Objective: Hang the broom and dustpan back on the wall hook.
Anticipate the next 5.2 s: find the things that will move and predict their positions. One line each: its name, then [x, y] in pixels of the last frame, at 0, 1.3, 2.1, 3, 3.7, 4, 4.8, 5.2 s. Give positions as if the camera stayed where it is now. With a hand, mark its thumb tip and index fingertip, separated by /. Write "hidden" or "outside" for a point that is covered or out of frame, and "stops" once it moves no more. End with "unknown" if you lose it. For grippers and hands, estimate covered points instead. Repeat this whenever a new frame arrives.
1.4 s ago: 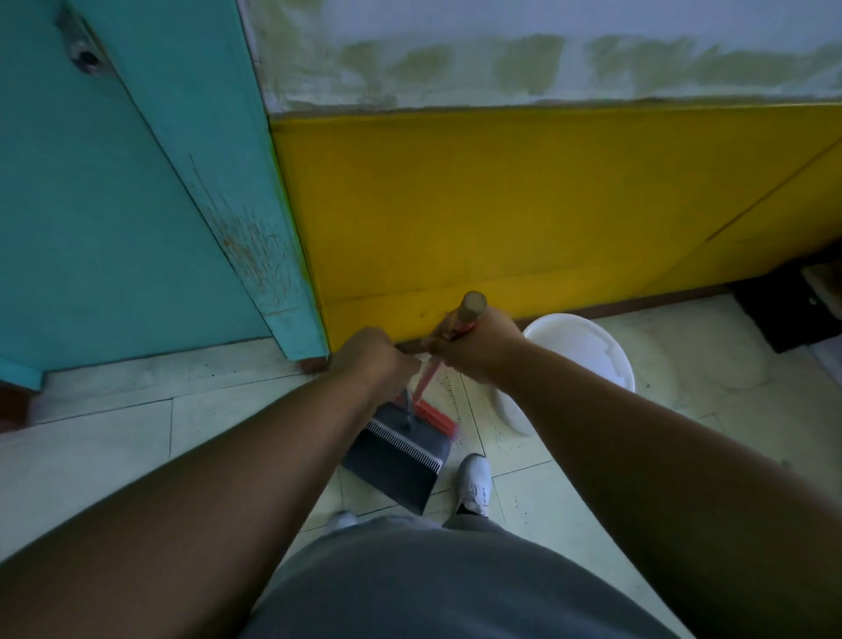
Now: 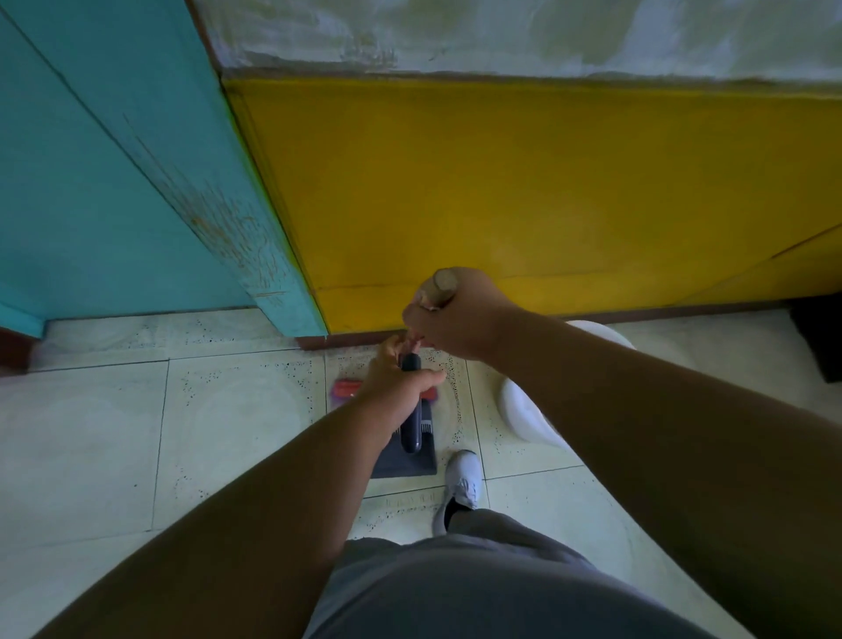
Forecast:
pink-handled red broom: [413, 343] [401, 339] [394, 332] [401, 344] [398, 352] [400, 350] [403, 353] [401, 359]
dark gray long-handled dustpan: [408, 445] [402, 441] [392, 431] [381, 478] [370, 491] [365, 484] [378, 497] [373, 502]
left hand: [441, 378]/[422, 352] [421, 337]/[411, 356] [416, 324]/[404, 350] [422, 310]/[414, 303] [381, 261]/[381, 267] [404, 269]/[412, 265] [381, 278]/[392, 285] [389, 266]/[397, 279]
right hand: [414, 311]/[437, 326] [392, 368]/[392, 349] [382, 360]/[386, 350] [423, 328]/[409, 302] [388, 263]/[404, 294] [395, 241]/[423, 275] [413, 236]/[438, 273] [435, 262]/[450, 275]

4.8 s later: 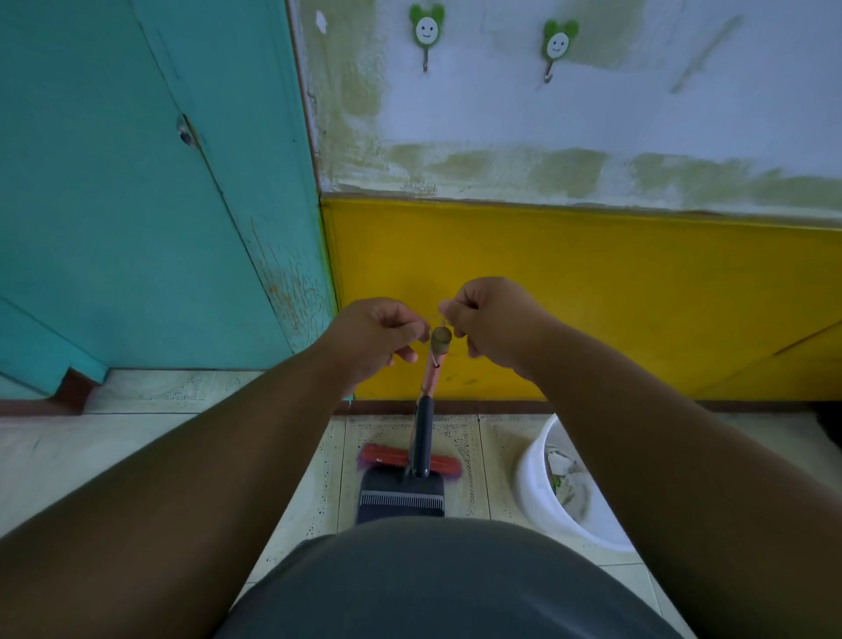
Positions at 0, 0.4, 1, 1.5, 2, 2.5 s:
pink-handled red broom: [429, 385] [427, 388] [429, 318] [413, 249] [406, 211] [408, 220]
dark gray long-handled dustpan: [401, 495] [398, 497] [413, 468] [393, 433] [389, 400] [395, 395]
left hand: [417, 330]/[424, 336] [424, 321]/[429, 329] [435, 201]/[439, 218] [421, 96]/[425, 117] [408, 51]/[410, 68] [404, 93]/[409, 103]
right hand: [442, 301]/[457, 328] [456, 320]/[466, 330] [462, 207]/[458, 215] [455, 89]/[449, 106] [460, 48]/[453, 57] [457, 96]/[457, 110]

